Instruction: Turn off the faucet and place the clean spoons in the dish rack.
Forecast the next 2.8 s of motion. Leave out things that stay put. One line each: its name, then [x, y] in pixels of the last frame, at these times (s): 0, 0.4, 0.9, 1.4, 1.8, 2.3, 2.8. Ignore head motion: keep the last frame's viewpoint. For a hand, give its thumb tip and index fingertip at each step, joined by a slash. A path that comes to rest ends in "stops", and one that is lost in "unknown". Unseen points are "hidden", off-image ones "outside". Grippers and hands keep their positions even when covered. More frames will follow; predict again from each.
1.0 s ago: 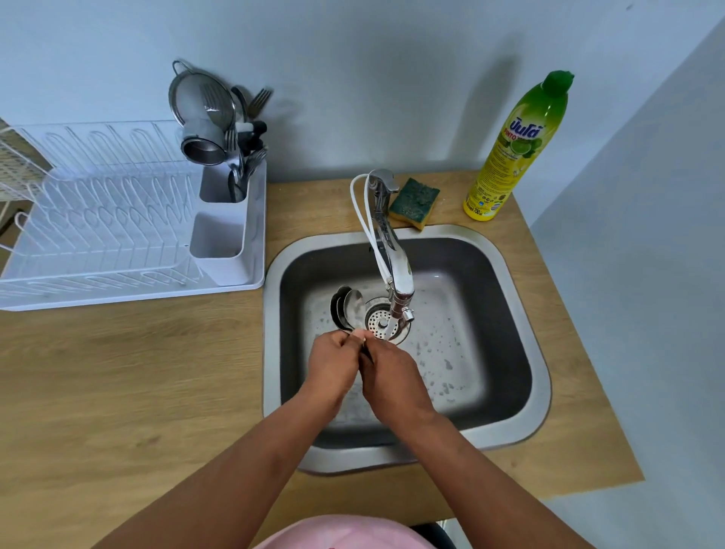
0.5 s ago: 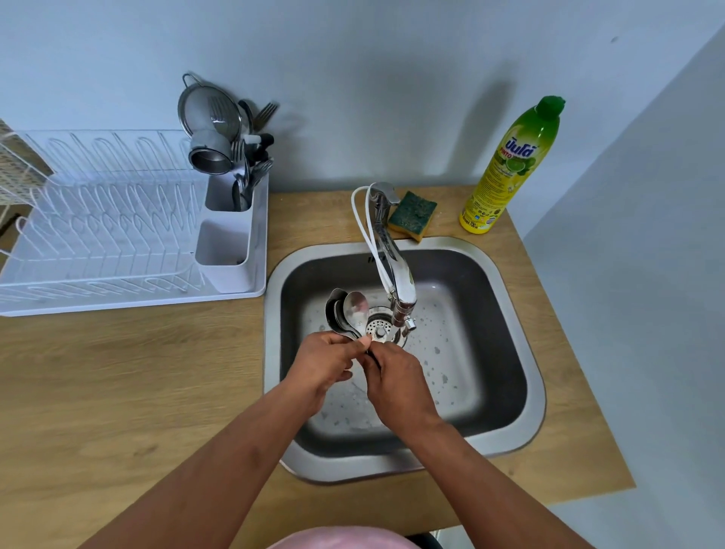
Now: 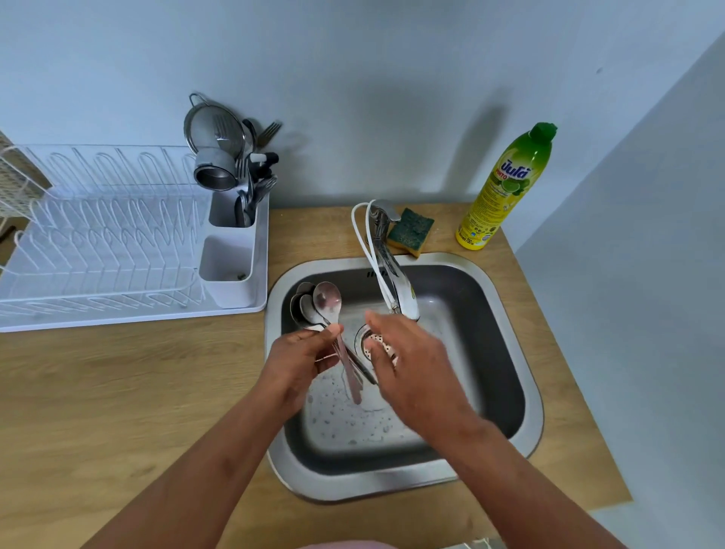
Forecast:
bunch of metal spoons: [333, 333] [335, 319] [321, 307] [283, 272] [184, 172] [223, 233] [222, 239]
left hand: [340, 330]/[343, 335] [337, 317]/[339, 324] [322, 304]/[324, 318] [292, 279]/[296, 295] [198, 185]/[188, 178] [224, 252]/[219, 248] [212, 254]/[200, 226]
right hand: [370, 337]/[366, 310] [382, 240]/[385, 229] [351, 270]/[352, 268] [291, 298]/[295, 322] [184, 198]/[186, 212] [221, 263]/[228, 272] [231, 254]/[232, 265]

